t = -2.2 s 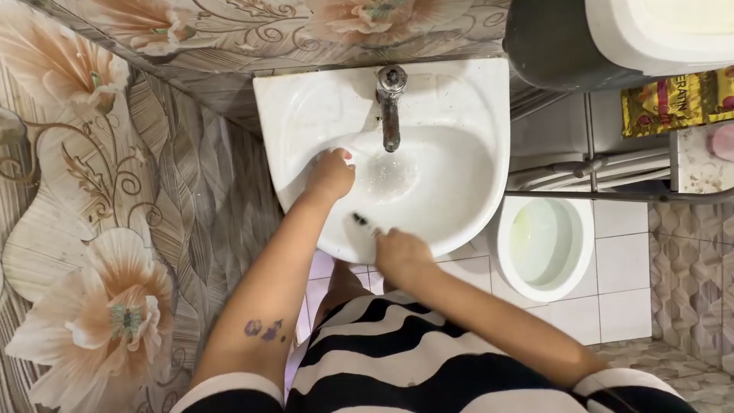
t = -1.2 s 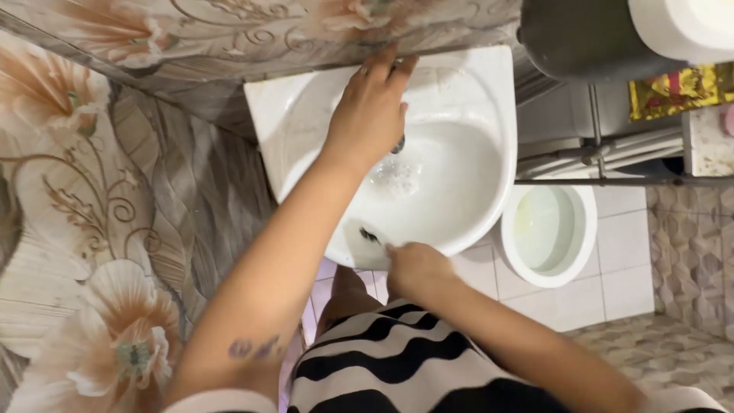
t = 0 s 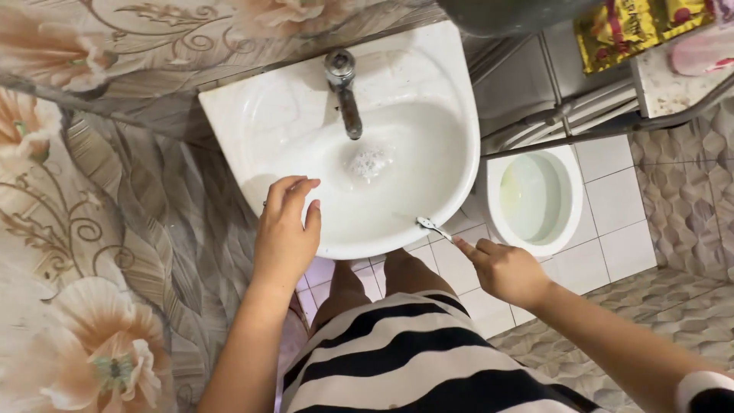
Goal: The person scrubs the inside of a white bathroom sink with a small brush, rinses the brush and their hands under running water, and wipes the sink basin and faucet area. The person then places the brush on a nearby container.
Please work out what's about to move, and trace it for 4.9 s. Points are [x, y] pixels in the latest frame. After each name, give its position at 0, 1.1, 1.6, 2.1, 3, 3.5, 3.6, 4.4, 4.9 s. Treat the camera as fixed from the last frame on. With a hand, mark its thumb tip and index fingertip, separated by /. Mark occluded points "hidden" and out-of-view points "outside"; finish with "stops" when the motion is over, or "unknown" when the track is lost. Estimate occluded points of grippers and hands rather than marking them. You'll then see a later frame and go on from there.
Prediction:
black and white toothbrush: [443, 234] [431, 187] [442, 170] [451, 202] [491, 143] [476, 111] [466, 61] [453, 94] [472, 52]
left hand: [318, 201]/[317, 180] [473, 197]/[493, 172] [447, 186]/[453, 162] [455, 184]/[454, 157] [462, 189]/[465, 163] [461, 193]/[464, 166] stops
right hand: [489, 243]/[468, 224] [420, 213]/[436, 191] [430, 205]/[446, 181] [450, 231]/[461, 204] [488, 169]/[499, 145] [470, 134]/[481, 108] [464, 96]/[470, 64] [455, 120]/[456, 96] [471, 78]/[476, 52]

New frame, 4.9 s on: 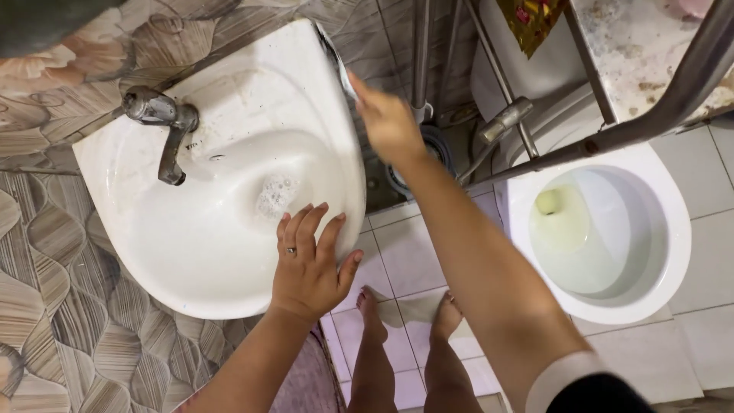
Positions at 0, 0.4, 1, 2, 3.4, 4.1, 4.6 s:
black and white toothbrush: [344, 76] [353, 104] [360, 158] [362, 169] [345, 251] [364, 213] [314, 249]
left hand: [357, 249]/[339, 215] [354, 245]/[335, 211] [358, 245]/[336, 208] [358, 243]/[332, 208] [261, 282]/[239, 256] [262, 293]/[242, 256] [267, 288]/[243, 254]
right hand: [358, 103]/[352, 72] [359, 108]/[353, 101] [370, 196]/[373, 165] [353, 179]/[345, 179] [364, 257]/[365, 257] [356, 231]/[354, 232] [329, 243]/[329, 244]

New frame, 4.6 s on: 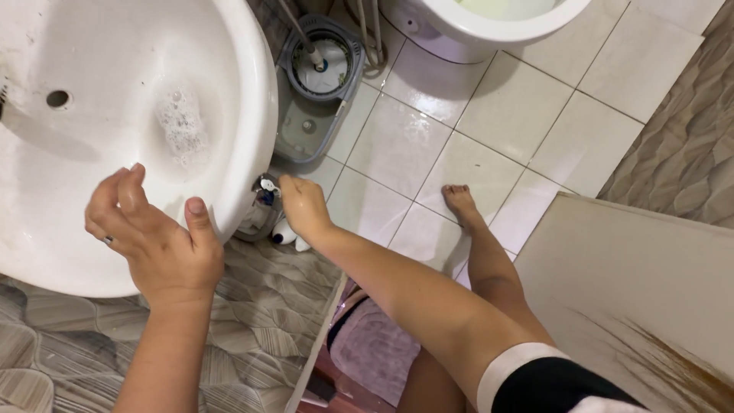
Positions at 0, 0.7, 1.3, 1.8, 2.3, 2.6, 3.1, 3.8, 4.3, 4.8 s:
black and white toothbrush: [273, 188] [295, 239] [131, 266] [139, 203] [126, 162] [80, 180] [257, 148] [304, 110] outside [268, 242]
left hand: [199, 191]/[140, 170] [223, 298]/[178, 305] [229, 312]/[197, 329] [225, 292]/[200, 312] [232, 299]/[204, 319] [232, 294]/[201, 313] [245, 278]/[207, 295] [264, 279]/[225, 285] [288, 262]/[253, 262] [275, 254]/[283, 233]
right hand: [284, 171]/[285, 174] [357, 227]/[310, 218] [76, 268]/[103, 235] [59, 201]/[76, 189] [44, 165]/[64, 156] [58, 152]/[82, 140] [290, 158]/[294, 154] [346, 110]/[330, 106] [338, 43]/[359, 40] [338, 271]/[307, 249]

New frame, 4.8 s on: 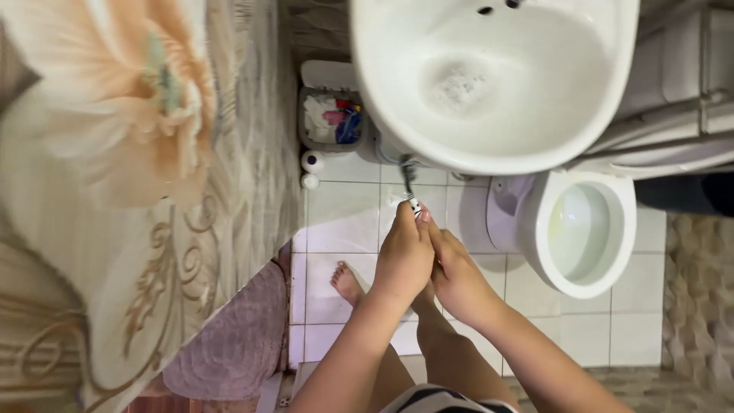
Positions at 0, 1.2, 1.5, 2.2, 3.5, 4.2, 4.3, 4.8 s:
black and white toothbrush: [413, 200] [399, 68] [379, 95] [371, 57] outside outside outside outside
left hand: [424, 214]/[419, 206] [419, 119]/[386, 75] [394, 124]/[367, 90] [397, 103]/[360, 65] [367, 35]/outside [348, 7]/outside outside outside
right hand: [426, 255]/[420, 227] [582, 95]/[568, 90] [544, 110]/[530, 103] [549, 91]/[532, 94] [556, 83]/[542, 88] [572, 96]/[562, 92] [581, 101]/[567, 93] [567, 119]/[552, 105]

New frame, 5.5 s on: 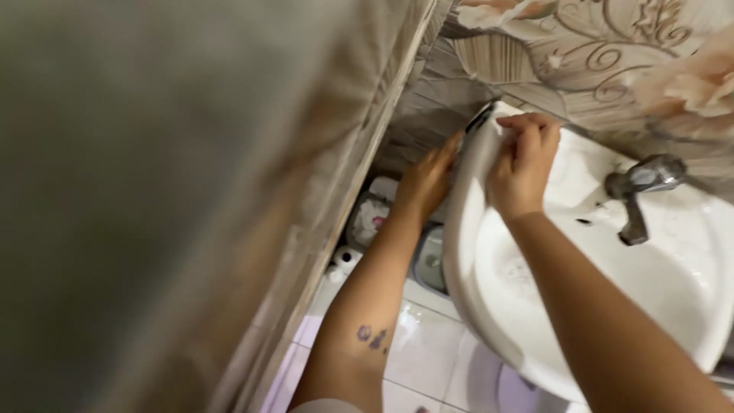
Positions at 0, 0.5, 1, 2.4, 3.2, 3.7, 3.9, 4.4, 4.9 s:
black and white toothbrush: [470, 127] [457, 150] [444, 183] hidden [433, 171] [436, 166] [449, 138] [454, 122] [446, 121]
left hand: [442, 167]/[457, 137] [439, 172]/[452, 134] [424, 209]/[434, 183] [406, 237]/[409, 227] [429, 197]/[426, 171] [436, 192]/[436, 168] [445, 164]/[445, 143] [434, 153]/[442, 132] [423, 159]/[440, 131]
right hand: [515, 145]/[504, 126] [527, 138]/[517, 115] [518, 145]/[507, 125] [490, 149]/[482, 129] [492, 143]/[479, 127] [495, 137]/[482, 127] [498, 133]/[484, 124] [497, 132]/[484, 121] [509, 127]/[507, 117]

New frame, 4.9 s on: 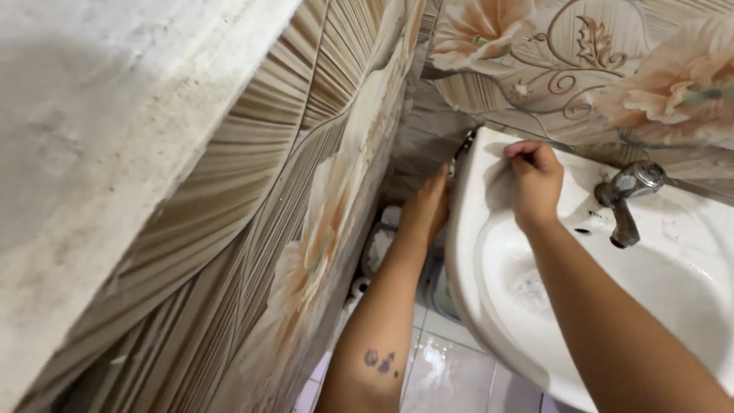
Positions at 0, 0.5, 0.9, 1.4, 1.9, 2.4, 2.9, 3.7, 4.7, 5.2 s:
black and white toothbrush: [458, 158] [465, 237] [441, 231] [480, 248] [458, 300] [487, 293] [481, 293] [495, 294] [559, 335] [548, 364]
left hand: [441, 195]/[454, 168] [472, 285]/[456, 238] [447, 362]/[433, 315] [431, 361]/[423, 324] [496, 338]/[484, 301] [471, 332]/[459, 301] [495, 315]/[484, 286] [474, 297]/[468, 276] [444, 282]/[441, 279] [450, 276]/[455, 267]
right hand: [518, 159]/[514, 151] [467, 255]/[450, 265] [461, 243]/[462, 246] [483, 265]/[487, 272] [467, 307]/[459, 304] [502, 298]/[494, 283] [493, 293]/[491, 289] [505, 298]/[504, 290] [560, 343]/[553, 347] [560, 383]/[545, 359]

